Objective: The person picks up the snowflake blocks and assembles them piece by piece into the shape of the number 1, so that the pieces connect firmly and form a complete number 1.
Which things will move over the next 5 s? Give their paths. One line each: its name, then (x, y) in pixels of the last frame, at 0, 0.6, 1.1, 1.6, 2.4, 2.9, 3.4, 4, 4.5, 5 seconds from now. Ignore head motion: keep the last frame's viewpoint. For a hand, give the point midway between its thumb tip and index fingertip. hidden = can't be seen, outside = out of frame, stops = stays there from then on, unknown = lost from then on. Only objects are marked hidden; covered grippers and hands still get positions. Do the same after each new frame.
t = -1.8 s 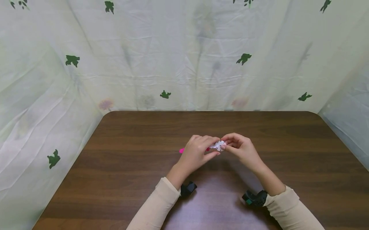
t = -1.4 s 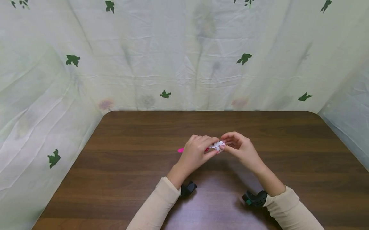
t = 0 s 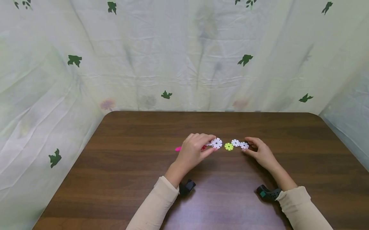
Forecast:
pink and white snowflake block chain: (204, 147) (204, 148) (203, 147) (203, 147) (203, 148) (204, 148) (205, 149) (204, 149) (180, 152) (177, 153)
white snowflake block: (244, 146) (244, 148) (243, 144) (236, 140) (227, 143) (227, 144) (226, 145) (225, 145) (223, 147) (219, 146)
right hand: (238, 144) (238, 147) (238, 143) (232, 140) (222, 144) (222, 145) (221, 146) (220, 145) stops

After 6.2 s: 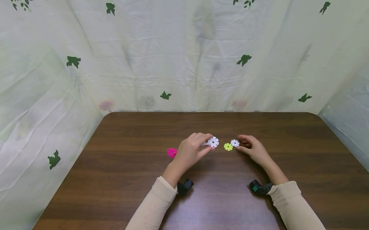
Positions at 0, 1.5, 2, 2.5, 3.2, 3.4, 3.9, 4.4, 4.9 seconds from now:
pink and white snowflake block chain: (172, 153) (173, 153) (174, 153) (174, 154) (175, 154) (176, 154) (180, 150) (177, 152) (172, 151)
white snowflake block: (235, 143) (231, 139) (226, 143) (225, 144) (225, 144) (224, 145) (223, 145) (220, 147) (215, 142)
left hand: (207, 143) (208, 143) (210, 145) (211, 146) (211, 146) (211, 145) (214, 146) (214, 148) (208, 143)
right hand: (232, 142) (227, 140) (222, 145) (223, 146) (221, 146) (221, 146) (220, 145) (217, 146) (221, 141)

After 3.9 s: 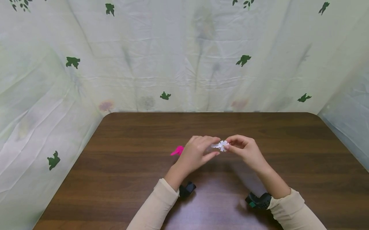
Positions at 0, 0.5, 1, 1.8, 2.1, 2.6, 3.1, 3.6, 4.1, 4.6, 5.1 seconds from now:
pink and white snowflake block chain: (180, 151) (177, 152) (172, 151) (167, 149) (167, 149) (167, 150) (168, 149) (170, 150) (173, 152) (174, 153) (176, 156)
white snowflake block: (216, 146) (214, 149) (207, 143) (201, 139) (201, 140) (202, 140) (203, 141) (206, 143) (209, 145) stops
white snowflake block: (223, 146) (220, 147) (215, 142) (209, 137) (209, 138) (209, 138) (210, 139) (213, 141) (217, 144) stops
yellow-green snowflake block: (227, 148) (227, 148) (227, 148) (227, 148) (227, 148) (227, 148) (225, 142) (223, 141) (225, 143) (224, 143) (225, 140)
left hand: (214, 147) (214, 148) (208, 144) (202, 139) (202, 139) (202, 139) (203, 140) (206, 143) (210, 145) stops

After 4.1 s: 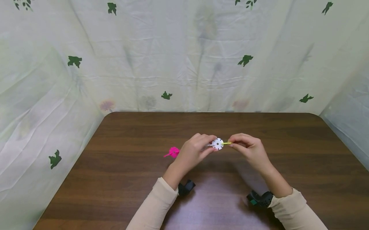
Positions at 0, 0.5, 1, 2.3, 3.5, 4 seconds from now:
pink and white snowflake block chain: (174, 152) (175, 153) (178, 156) (217, 168) (217, 172) (218, 176)
white snowflake block: (210, 145) (211, 146) (212, 145) (223, 144) (216, 148) (217, 153)
white snowflake block: (218, 144) (219, 144) (219, 142) (225, 136) (216, 141) (215, 146)
yellow-green snowflake block: (227, 143) (227, 143) (227, 140) (229, 128) (216, 134) (216, 139)
right hand: (224, 145) (224, 146) (221, 140) (226, 131) (213, 140) (213, 146)

